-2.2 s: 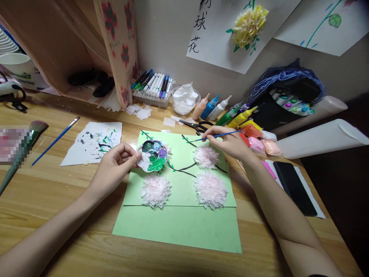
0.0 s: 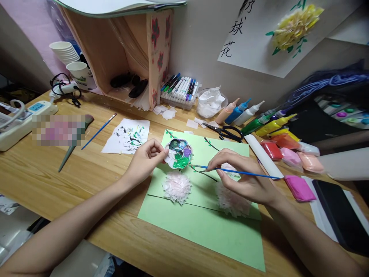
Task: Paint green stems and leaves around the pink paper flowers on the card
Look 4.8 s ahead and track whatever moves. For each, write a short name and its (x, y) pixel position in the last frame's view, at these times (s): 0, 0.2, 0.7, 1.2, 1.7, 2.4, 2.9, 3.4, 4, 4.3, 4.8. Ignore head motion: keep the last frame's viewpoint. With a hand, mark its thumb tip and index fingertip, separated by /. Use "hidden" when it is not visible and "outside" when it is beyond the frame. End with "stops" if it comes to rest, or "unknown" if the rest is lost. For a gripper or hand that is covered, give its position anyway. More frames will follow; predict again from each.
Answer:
thin blue paintbrush: (234, 172) (234, 173) (236, 170) (240, 170) (238, 167) (259, 141) (249, 143) stops
right hand: (219, 170)/(210, 172) (218, 172)/(209, 173) (223, 169)/(214, 170) (226, 170)/(217, 169) (219, 169)/(210, 170) (248, 142)/(242, 142) (240, 144)/(236, 144) stops

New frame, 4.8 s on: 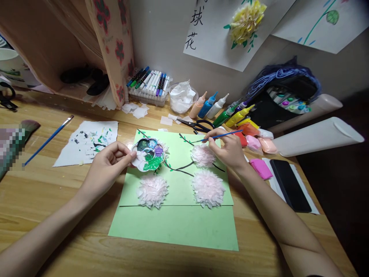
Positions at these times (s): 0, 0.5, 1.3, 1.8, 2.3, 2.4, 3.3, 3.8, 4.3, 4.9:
small flower-shaped paint palette: (148, 154) (149, 153) (153, 161) (153, 162) (145, 150) (142, 148) stops
thin blue paintbrush: (216, 137) (217, 136) (209, 169) (215, 162) (223, 125) (220, 126) stops
left hand: (138, 153)/(130, 157) (138, 153)/(130, 156) (143, 159)/(136, 163) (143, 159)/(136, 164) (135, 149)/(128, 152) (133, 148)/(126, 150) stops
right hand: (210, 138)/(206, 140) (210, 138)/(207, 139) (196, 173)/(186, 174) (204, 166)/(193, 166) (214, 128)/(212, 133) (212, 130)/(209, 134) stops

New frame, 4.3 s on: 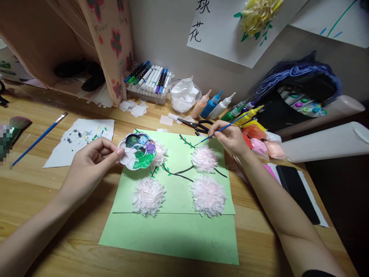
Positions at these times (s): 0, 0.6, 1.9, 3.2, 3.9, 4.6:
small flower-shaped paint palette: (138, 151) (138, 151) (122, 170) (131, 158) (127, 161) (126, 162)
thin blue paintbrush: (221, 129) (222, 129) (198, 173) (214, 169) (210, 171) (212, 171)
left hand: (126, 150)/(118, 153) (126, 150)/(118, 153) (128, 157)/(120, 163) (126, 151)/(118, 156) stops
right hand: (213, 133)/(210, 137) (213, 133)/(211, 136) (177, 174)/(166, 183) (205, 169)/(199, 172) (202, 172)/(196, 176) (203, 172)/(197, 175)

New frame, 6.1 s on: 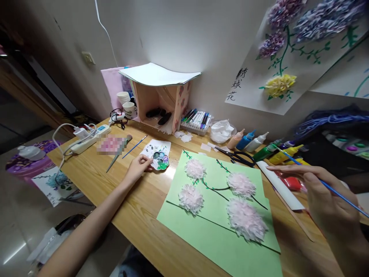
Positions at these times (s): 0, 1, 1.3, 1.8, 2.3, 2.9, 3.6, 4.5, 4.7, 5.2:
small flower-shaped paint palette: (160, 161) (167, 156) (167, 156) (167, 156) (167, 156) (156, 157) (176, 163) (180, 166) (179, 162) (179, 160)
thin blue paintbrush: (320, 182) (361, 191) outside (347, 186) (319, 172) (259, 145) (234, 159) (224, 157) (240, 153) (230, 160)
green card with pink paper flowers: (219, 194) (215, 191) (210, 186) (211, 186) (209, 178) stops
left hand: (156, 159)/(150, 162) (180, 176)/(177, 175) (180, 163)/(176, 163) (195, 146)/(194, 144) (196, 132)/(193, 135) (154, 155)/(148, 157) (173, 160)/(166, 161) (179, 164)/(172, 164) (176, 159)/(169, 161) (175, 158)/(169, 159)
right hand: (302, 172)/(282, 171) (330, 173)/(305, 171) (346, 174)/(319, 172) (322, 174)/(297, 174) (292, 161)/(271, 160) (257, 141)/(236, 143) (218, 156)/(209, 161) (208, 158)/(203, 167) (233, 149)/(226, 156) (222, 158)/(218, 164)

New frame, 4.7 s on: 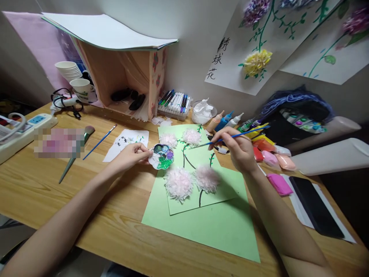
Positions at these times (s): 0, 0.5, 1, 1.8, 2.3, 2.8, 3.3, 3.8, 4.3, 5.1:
thin blue paintbrush: (229, 138) (214, 145) (213, 146) (213, 146) (213, 146) (213, 146) (213, 147) (212, 146) (212, 147) (202, 164)
right hand: (222, 134)/(213, 143) (206, 144)/(202, 151) (203, 146)/(200, 154) (205, 147)/(202, 155) (205, 147)/(203, 155) (205, 147)/(202, 154) (205, 146)/(202, 154) (206, 146)/(202, 153) (204, 146)/(202, 154) (195, 166)/(188, 167)

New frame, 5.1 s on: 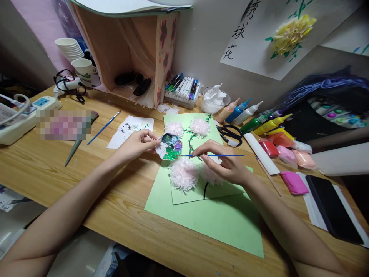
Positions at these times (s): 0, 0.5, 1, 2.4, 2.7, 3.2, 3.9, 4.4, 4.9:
thin blue paintbrush: (210, 155) (241, 137) (229, 140) (228, 142) (227, 143) (227, 142) (234, 141) (210, 158) (217, 156)
right hand: (202, 157)/(195, 158) (227, 136)/(221, 141) (216, 141)/(214, 147) (215, 142)/(212, 147) (213, 145)/(211, 150) (214, 143)/(211, 148) (224, 140)/(216, 140) (202, 160)/(195, 160) (207, 157)/(198, 157)

